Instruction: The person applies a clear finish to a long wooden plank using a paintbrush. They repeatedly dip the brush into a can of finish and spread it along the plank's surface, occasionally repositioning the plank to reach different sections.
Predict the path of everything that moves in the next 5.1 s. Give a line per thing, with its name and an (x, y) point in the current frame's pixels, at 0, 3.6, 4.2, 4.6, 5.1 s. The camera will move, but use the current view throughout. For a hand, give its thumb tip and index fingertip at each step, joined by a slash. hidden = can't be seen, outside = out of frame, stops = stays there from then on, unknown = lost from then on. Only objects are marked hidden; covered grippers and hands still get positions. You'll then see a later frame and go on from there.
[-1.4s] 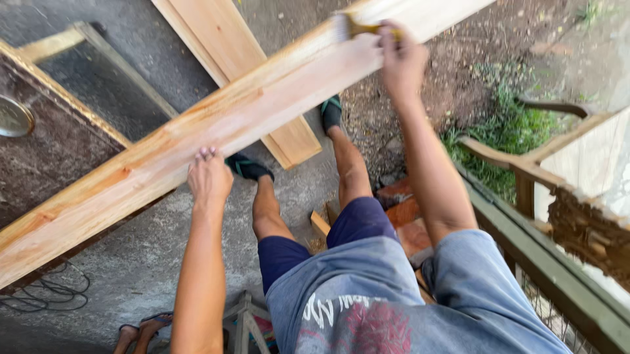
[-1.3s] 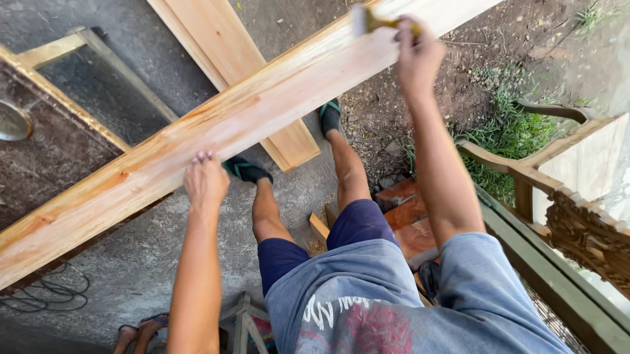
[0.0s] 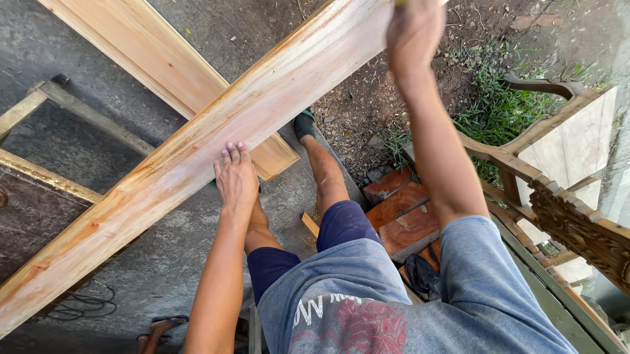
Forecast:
small yellow-handled paintbrush: (401, 4) hidden outside outside outside
long wooden plank: (187, 167) (147, 133) (189, 129) (196, 135) (189, 150)
left hand: (249, 162)/(239, 142) (51, 208)/(49, 210) (178, 180)/(150, 168) (207, 156)/(197, 164) (209, 161)/(198, 169)
right hand: (397, 2)/outside outside outside outside outside

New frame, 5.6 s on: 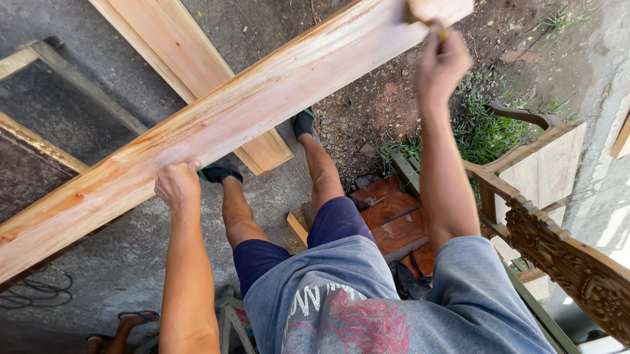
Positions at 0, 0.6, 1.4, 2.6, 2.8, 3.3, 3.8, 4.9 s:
small yellow-handled paintbrush: (418, 18) (282, 65) (439, 6) outside outside outside outside outside
long wooden plank: (172, 149) (168, 145) (186, 146) (17, 132) stops
left hand: (196, 162)/(185, 167) (199, 158)/(188, 162) (206, 157)/(200, 161) (124, 305)/(128, 300) (136, 311)/(145, 306) (95, 336)/(109, 329) (84, 346)/(104, 336) (62, 324)/(64, 313)
right hand: (431, 28)/(426, 24) (303, 76)/(297, 68) (438, 18)/(445, 16) outside outside outside outside outside

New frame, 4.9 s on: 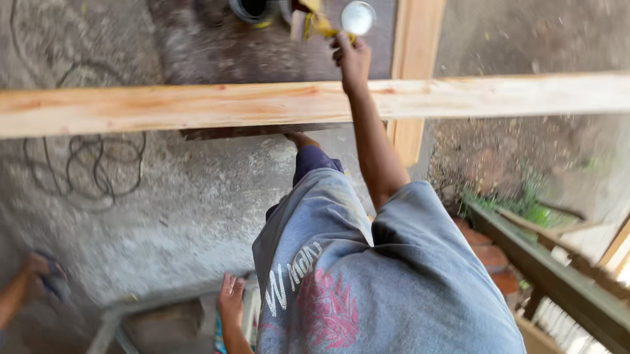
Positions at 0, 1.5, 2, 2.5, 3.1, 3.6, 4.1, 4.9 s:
small yellow-handled paintbrush: (317, 27) (611, 131) outside (596, 141) (519, 135) (551, 142) (500, 138) hidden
long wooden plank: (325, 102) (408, 101) (398, 105) (391, 114) (370, 118) (334, 115) (324, 128) (309, 135)
left hand: (241, 275)/(225, 268) (491, 125)/(479, 114) (472, 123)/(465, 120) (469, 130)/(462, 126) (470, 135)/(464, 122) (361, 129)/(353, 112) (355, 133)/(348, 128) (339, 145)/(331, 139)
right hand: (343, 36)/(337, 42) (624, 142)/(618, 136) outside outside (519, 152)/(524, 144) (545, 141)/(547, 134) (514, 147)/(507, 144) (586, 147)/(577, 149)

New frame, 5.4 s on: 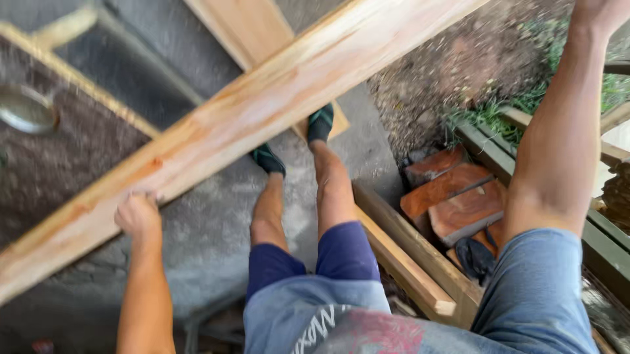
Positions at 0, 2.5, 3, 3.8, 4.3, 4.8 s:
small yellow-handled paintbrush: hidden hidden (107, 192) (187, 167) (131, 190) (209, 138)
long wooden plank: (167, 165) (176, 117) (130, 134) (119, 136) (125, 144) (124, 156)
left hand: (153, 197)/(142, 200) (45, 228)/(41, 231) (35, 225)/(26, 229) (36, 231)/(21, 237) (48, 227)/(27, 235) (48, 233)/(32, 236)
right hand: outside outside (125, 202)/(124, 195) (169, 169)/(162, 170) (158, 203)/(147, 195) unknown

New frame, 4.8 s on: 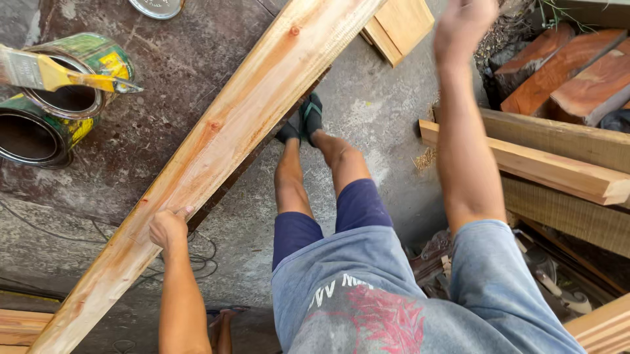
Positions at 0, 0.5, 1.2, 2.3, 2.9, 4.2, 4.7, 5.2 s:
small yellow-handled paintbrush: (380, 27) outside outside (48, 55) outside (149, 169) (201, 166) (150, 210)
long wooden plank: (226, 133) (256, 82) (256, 82) (256, 82) (256, 82) (256, 82) (174, 160) (172, 156)
left hand: (190, 207)/(177, 212) (244, 203)/(220, 199) (293, 174)/(260, 162) (300, 270)/(297, 271) (256, 285)/(244, 282) (179, 263)/(165, 256) (138, 234)/(117, 227) (145, 224)/(131, 207)

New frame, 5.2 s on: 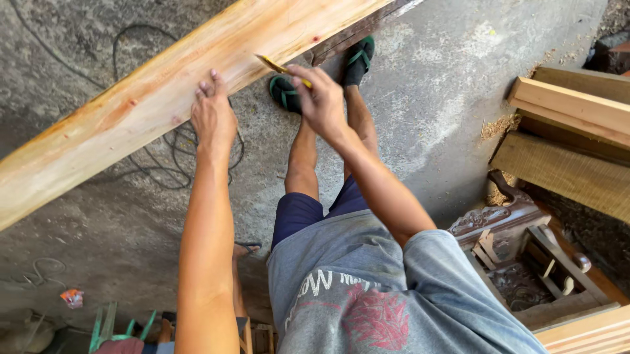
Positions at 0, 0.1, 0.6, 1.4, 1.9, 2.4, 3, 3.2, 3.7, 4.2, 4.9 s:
small yellow-handled paintbrush: (278, 68) (345, 25) outside outside outside outside outside outside outside (337, 42) (189, 142)
long wooden plank: (236, 49) (235, 45) (274, 12) outside outside outside outside (343, 2) (331, 21) (280, 45) (73, 177)
left hand: (219, 106)/(210, 73) (221, 102)/(210, 70) (225, 100)/(204, 72) (224, 115)/(194, 90) (230, 98)/(207, 111) (230, 93)/(215, 102) (229, 91)/(221, 103) (231, 93)/(223, 105) (231, 95)/(225, 104) (233, 111)/(210, 111) (106, 230)/(68, 219)
right hand: (301, 82)/(298, 70) (368, 39)/(362, 38) (392, 28)/(388, 13) outside outside outside outside outside outside (371, 46)/(363, 40) (207, 151)/(203, 145)

